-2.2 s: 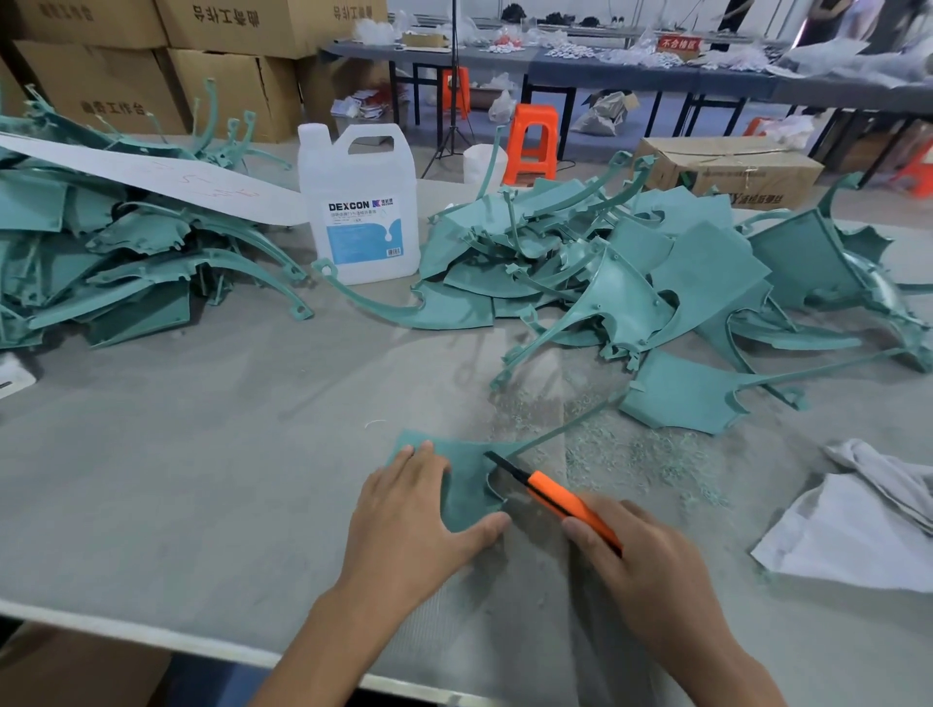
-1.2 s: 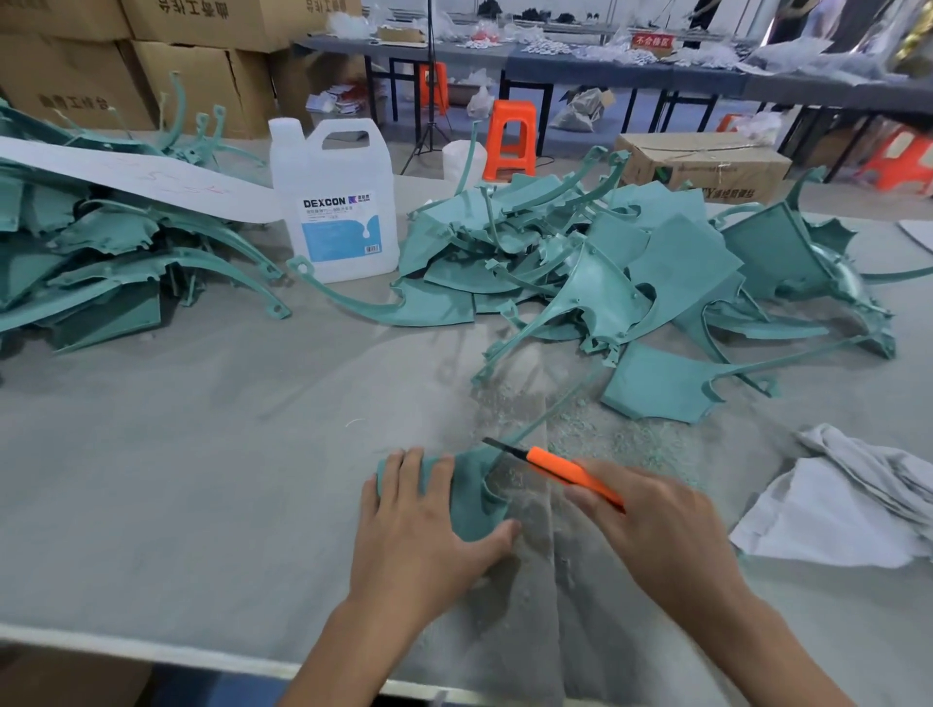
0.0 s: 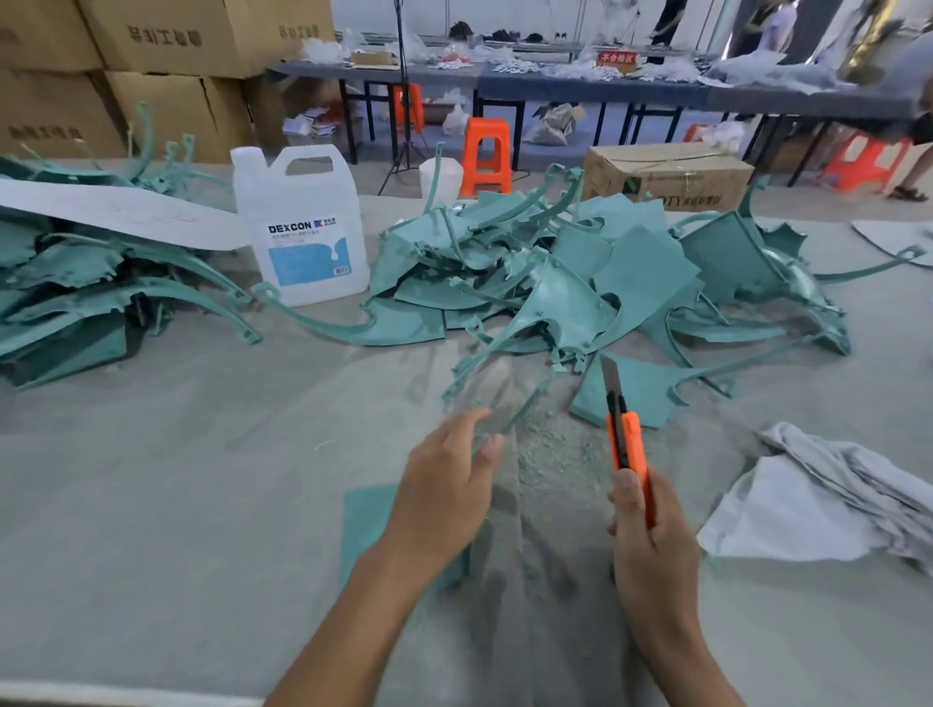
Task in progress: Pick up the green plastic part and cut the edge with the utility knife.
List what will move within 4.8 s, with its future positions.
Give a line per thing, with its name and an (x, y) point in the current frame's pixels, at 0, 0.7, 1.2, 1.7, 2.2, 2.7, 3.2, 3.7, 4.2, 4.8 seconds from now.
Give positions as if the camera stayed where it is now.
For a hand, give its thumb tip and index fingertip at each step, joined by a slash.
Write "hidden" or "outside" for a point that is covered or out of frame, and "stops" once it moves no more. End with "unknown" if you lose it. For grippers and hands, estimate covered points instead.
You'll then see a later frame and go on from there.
green plastic part: (382, 528) (324, 413) (304, 422) (295, 436) (288, 471) (279, 487) (279, 487) (282, 476) (278, 493) (291, 554)
orange utility knife: (627, 442) (616, 447) (553, 485) (560, 475) (558, 480) (549, 476) (549, 479) (541, 477) (553, 476) (560, 474)
left hand: (497, 435)/(488, 408) (507, 408)/(489, 427) (453, 467)/(467, 450) (450, 470)/(469, 451) (460, 466)/(469, 448) (461, 465)/(466, 457) (464, 462)/(467, 458) (461, 468)/(466, 457) (465, 457)/(462, 408) (282, 615)/(240, 506)
right hand: (631, 479)/(617, 475) (630, 481)/(608, 484) (555, 509)/(561, 484) (568, 501)/(568, 480) (567, 504)/(567, 481) (559, 492)/(557, 471) (555, 499)/(557, 477) (551, 496)/(551, 474) (563, 494)/(563, 473) (574, 491)/(568, 473)

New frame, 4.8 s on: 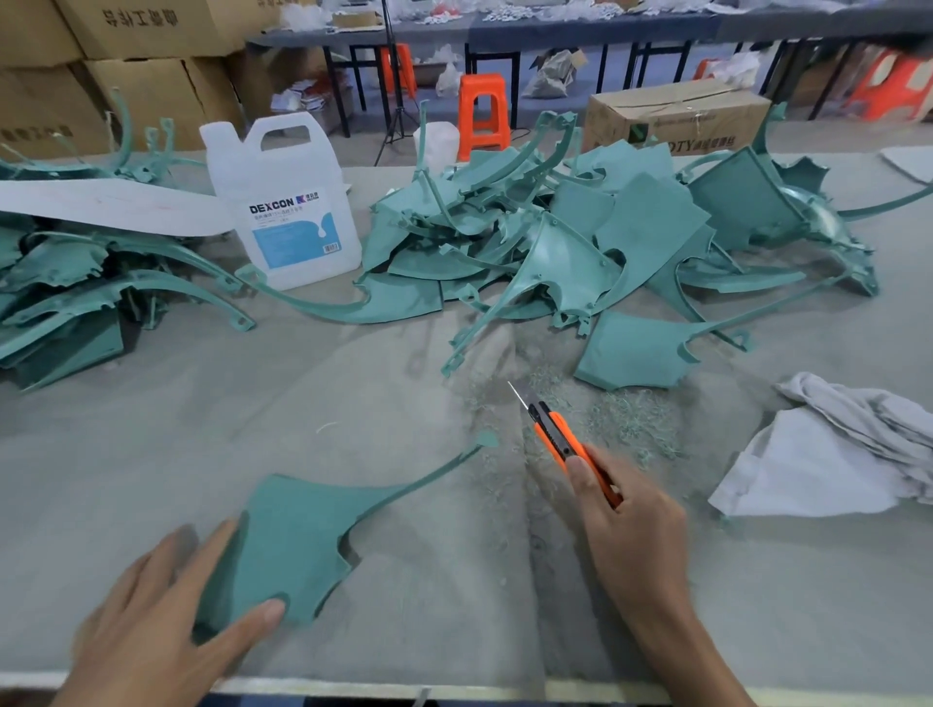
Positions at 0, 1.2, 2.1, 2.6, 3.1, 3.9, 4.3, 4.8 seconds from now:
green plastic part: (296, 539) (476, 413) (510, 385) (515, 386) (513, 390) (493, 380) (485, 378) (480, 377)
orange utility knife: (566, 443) (651, 417) (604, 357) (652, 316) (670, 338) (582, 364) (604, 333) (564, 354)
left hand: (288, 600)/(242, 495) (447, 459)/(464, 396) (468, 419)/(474, 358) (465, 428)/(477, 360) (465, 428)/(475, 362) (467, 416)/(469, 365) (465, 411)/(464, 363) (463, 412)/(459, 363)
right hand: (580, 461)/(575, 441) (638, 451)/(648, 430) (616, 371)/(640, 400) (658, 326)/(678, 361) (670, 337)/(704, 365) (596, 377)/(611, 399) (619, 348)/(615, 344) (587, 368)/(579, 339)

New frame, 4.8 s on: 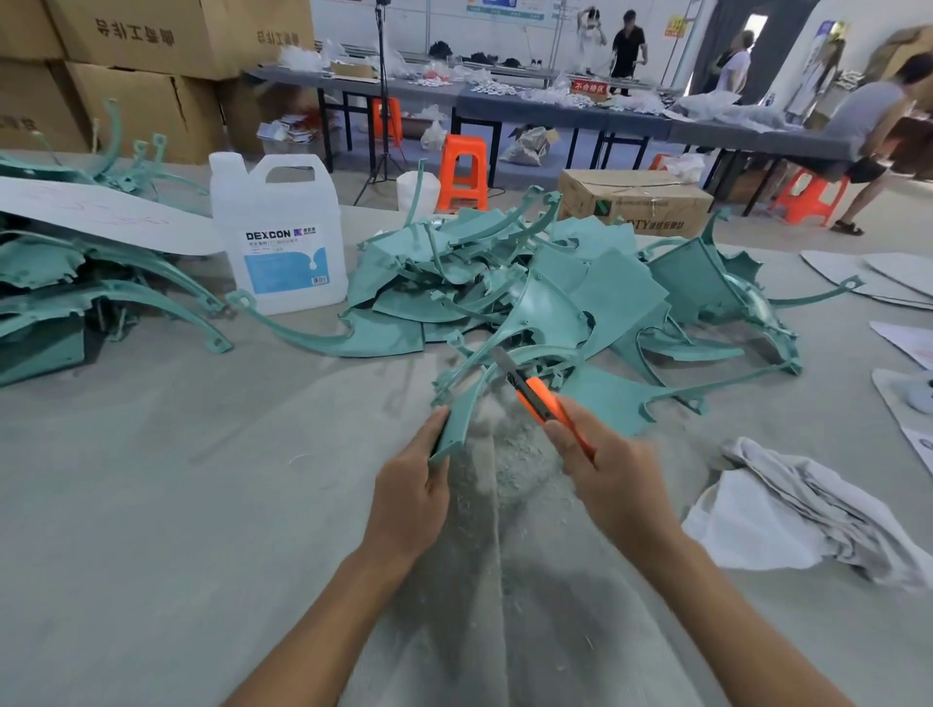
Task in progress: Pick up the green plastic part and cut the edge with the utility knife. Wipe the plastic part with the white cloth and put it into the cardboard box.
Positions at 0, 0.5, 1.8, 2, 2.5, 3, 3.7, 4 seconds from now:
green plastic part: (459, 418) (455, 416) (482, 433) (469, 419) (456, 420) (508, 449) (525, 467) (535, 477)
orange utility knife: (542, 404) (574, 477) (592, 514) stops
white cloth: (802, 513) (802, 513) (540, 344) (544, 354) (502, 369) (568, 399) (455, 452) (556, 358)
left hand: (440, 452)/(440, 404) (441, 446)/(440, 403) (455, 480)/(470, 422) (496, 473)/(505, 480) (433, 438)/(473, 407) (495, 553)/(503, 427) unknown
right hand: (563, 418)/(555, 391) (583, 480)/(587, 488) (583, 356)/(570, 363) (579, 351)/(581, 326) (533, 370)/(535, 344) (545, 391)/(533, 355) (493, 477)/(481, 453) (575, 408)/(532, 423)

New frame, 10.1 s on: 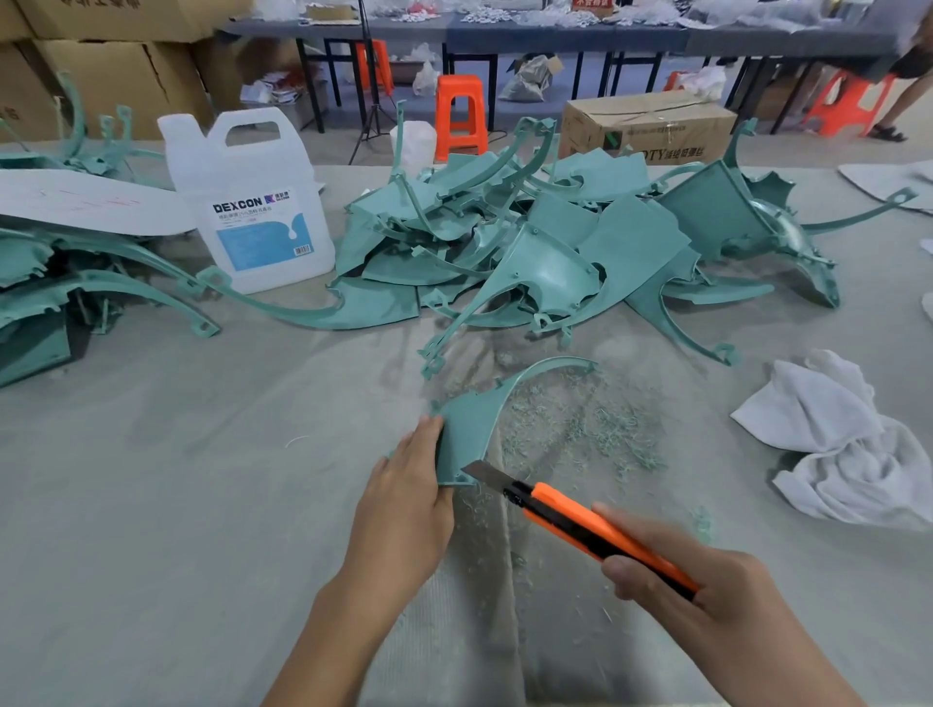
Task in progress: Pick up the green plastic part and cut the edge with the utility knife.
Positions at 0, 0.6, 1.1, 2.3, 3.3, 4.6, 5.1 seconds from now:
orange utility knife: (586, 529) (652, 389) (556, 480) (647, 374) (680, 384) (691, 315) (593, 389)
green plastic part: (468, 430) (470, 442) (458, 426) (462, 425) (434, 447) (477, 463) (478, 462)
left hand: (436, 477)/(434, 412) (431, 482)/(437, 414) (438, 457)/(442, 407) (438, 460)/(442, 406) (438, 455)/(423, 427) (528, 507)/(457, 420) (529, 508)/(455, 422)
right hand: (617, 581)/(595, 512) (666, 402)/(653, 398) (579, 516)/(563, 466) (661, 379)/(659, 395) (688, 400)/(677, 399) (701, 341)/(705, 318) (608, 415)/(603, 393)

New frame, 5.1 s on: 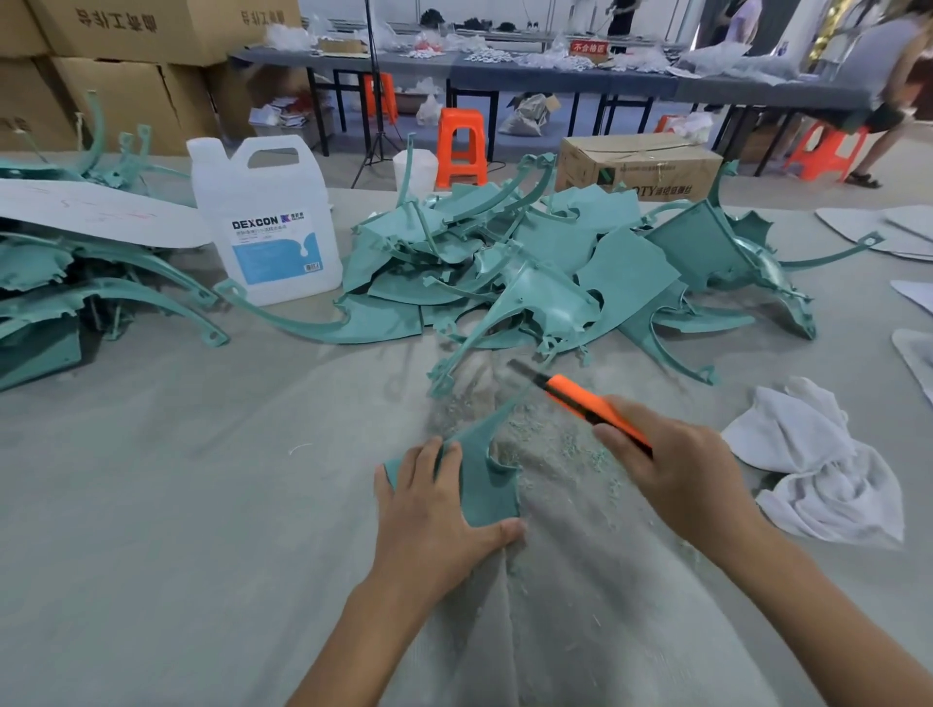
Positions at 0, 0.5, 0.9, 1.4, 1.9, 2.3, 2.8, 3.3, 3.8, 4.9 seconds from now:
orange utility knife: (588, 405) (568, 461) (566, 471) (662, 432) (619, 418) (620, 422) (630, 415) (623, 418) (607, 423) (669, 411)
green plastic part: (475, 474) (476, 477) (477, 479) (455, 539) (422, 511) (421, 508) (418, 509) (415, 509) (415, 510) (455, 492)
left hand: (525, 518)/(455, 435) (525, 527)/(455, 476) (524, 528)/(455, 482) (516, 469)/(469, 414) (564, 376)/(550, 406) (567, 379)/(552, 412) (563, 375)/(551, 406) (565, 385)/(552, 417) (554, 378)/(544, 418) (506, 516)/(432, 472)
right hand: (602, 429)/(596, 410) (595, 476)/(588, 469) (594, 489)/(589, 479) (667, 469)/(656, 454) (625, 450)/(618, 442) (623, 451)/(615, 446) (630, 441)/(621, 455) (625, 447)/(615, 447) (612, 456)/(606, 445) (671, 447)/(667, 439)

